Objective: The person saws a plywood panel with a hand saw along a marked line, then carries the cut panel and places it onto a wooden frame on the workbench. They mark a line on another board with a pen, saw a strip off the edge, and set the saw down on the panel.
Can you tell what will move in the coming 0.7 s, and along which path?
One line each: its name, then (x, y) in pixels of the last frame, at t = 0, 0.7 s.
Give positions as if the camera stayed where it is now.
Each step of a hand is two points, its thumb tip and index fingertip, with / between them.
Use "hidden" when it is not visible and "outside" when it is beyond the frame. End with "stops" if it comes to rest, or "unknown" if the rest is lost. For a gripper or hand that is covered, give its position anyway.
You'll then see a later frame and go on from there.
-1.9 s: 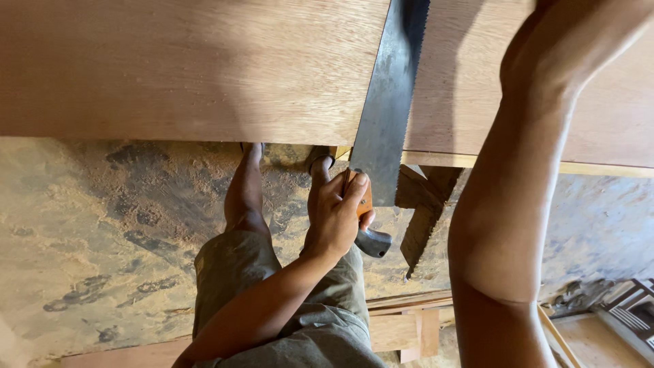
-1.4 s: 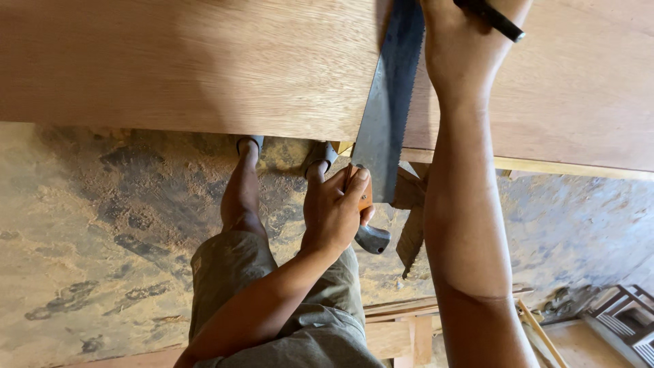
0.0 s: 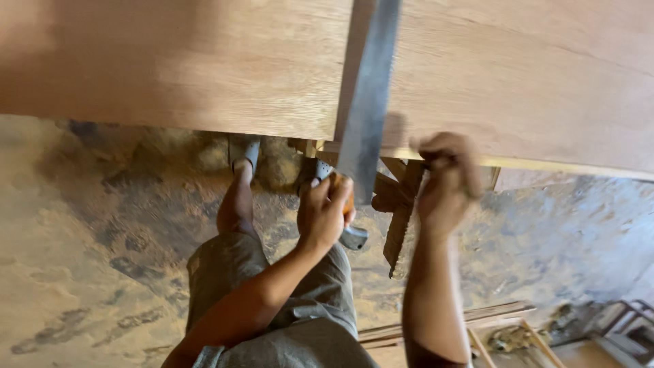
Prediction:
hand saw with orange and black handle: (366, 112) (491, 87)
black pen: (433, 156) outside
left hand: (349, 180)/(351, 202) (469, 126)/(460, 148)
right hand: (436, 151)/(432, 141) outside

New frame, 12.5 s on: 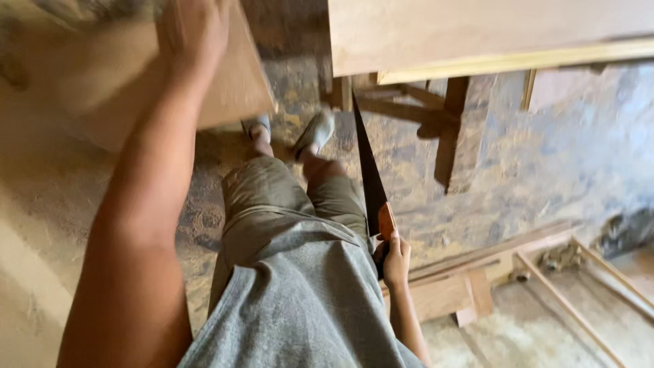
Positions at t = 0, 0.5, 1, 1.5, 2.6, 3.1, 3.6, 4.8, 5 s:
hand saw with orange and black handle: (374, 194) (363, 147) (360, 146) (355, 187) (523, 241) (504, 90) (434, 167) (214, 71) outside
long plywood strip: (490, 29) (490, 29) (490, 29) hidden (591, 24) outside outside (437, 10) (436, 19)
short plywood offcut: (143, 82) (191, 176) (216, 93) outside hidden outside stops
left hand: outside/(218, 9) (234, 85)/(207, 91) (217, 45)/(199, 38) outside outside outside outside (370, 34)/(399, 46) (367, 39)/(395, 53)
right hand: (393, 225)/(377, 234) (386, 160)/(376, 178) (379, 155)/(373, 176) (366, 213)/(351, 228) (522, 300)/(517, 306) (531, 184)/(531, 194) (396, 243)/(388, 252) (110, 58)/(89, 55) outside

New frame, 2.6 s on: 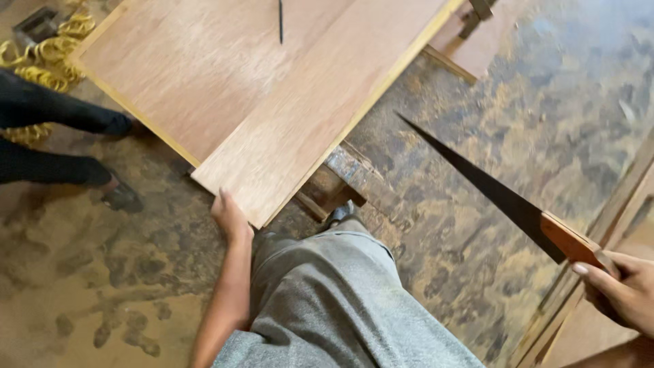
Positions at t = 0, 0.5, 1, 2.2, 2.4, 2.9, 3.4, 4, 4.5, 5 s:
hand saw with orange and black handle: (516, 210) (351, 154) (350, 239) (178, 301) (137, 273) outside (223, 356) (272, 298) (278, 285) (264, 222)
black pen: (281, 20) (281, 20) (281, 20) (281, 20) (281, 20) (281, 20) (281, 20) (281, 20) (281, 20) outside
long plywood strip: (327, 102) (323, 62) (271, 144) (256, 172) (262, 173) (264, 173) (295, 124) (265, 106) (289, 75) (291, 73)
left hand: (221, 189)/(230, 184) (202, 209)/(203, 224) (192, 199)/(185, 203) (246, 205)/(269, 193) (247, 209)/(271, 197) (246, 212)/(270, 195) (241, 179)/(227, 172) (195, 157)/(190, 161) (221, 116)/(213, 121) (284, 25)/(303, 11)
right hand: (573, 266)/(581, 275) (421, 188)/(430, 193) (354, 319)/(354, 331) (128, 339)/(124, 343) (84, 308)/(83, 316) outside outside (249, 331)/(237, 339) (242, 309)/(229, 312) (223, 244)/(214, 254)

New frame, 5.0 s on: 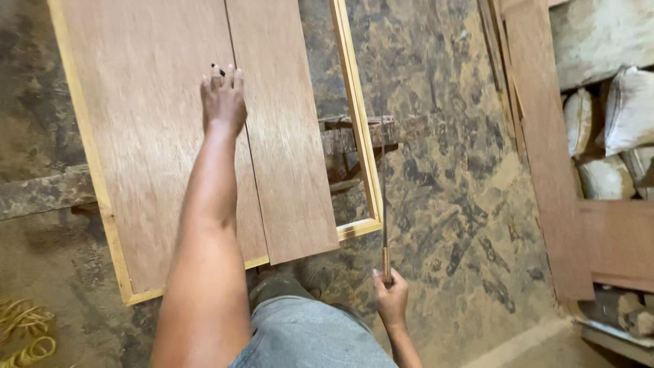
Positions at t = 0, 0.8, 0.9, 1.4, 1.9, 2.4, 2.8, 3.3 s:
hand saw with orange and black handle: (385, 230) (325, 144) (322, 142) (317, 162) (286, 145) (207, 127) (202, 120) (202, 120)
black pen: (219, 70) (245, 138) (232, 151) (205, 186) (163, 176) (157, 164) (190, 164) (190, 164)
long plywood strip: (278, 123) (265, 79) (259, 84) (240, 113) (199, 126) (174, 161) stops
left hand: (234, 94)/(238, 68) (256, 138)/(250, 156) (240, 147)/(241, 165) (212, 177)/(211, 191) (173, 166)/(170, 183) (166, 171)/(142, 171) (191, 205)/(156, 191) outside
right hand: (376, 270)/(379, 282) (320, 186)/(324, 190) (316, 194)/(318, 196) (306, 219)/(301, 222) (280, 204)/(281, 209) (223, 212)/(228, 195) (269, 226)/(269, 216) (350, 234)/(353, 224)

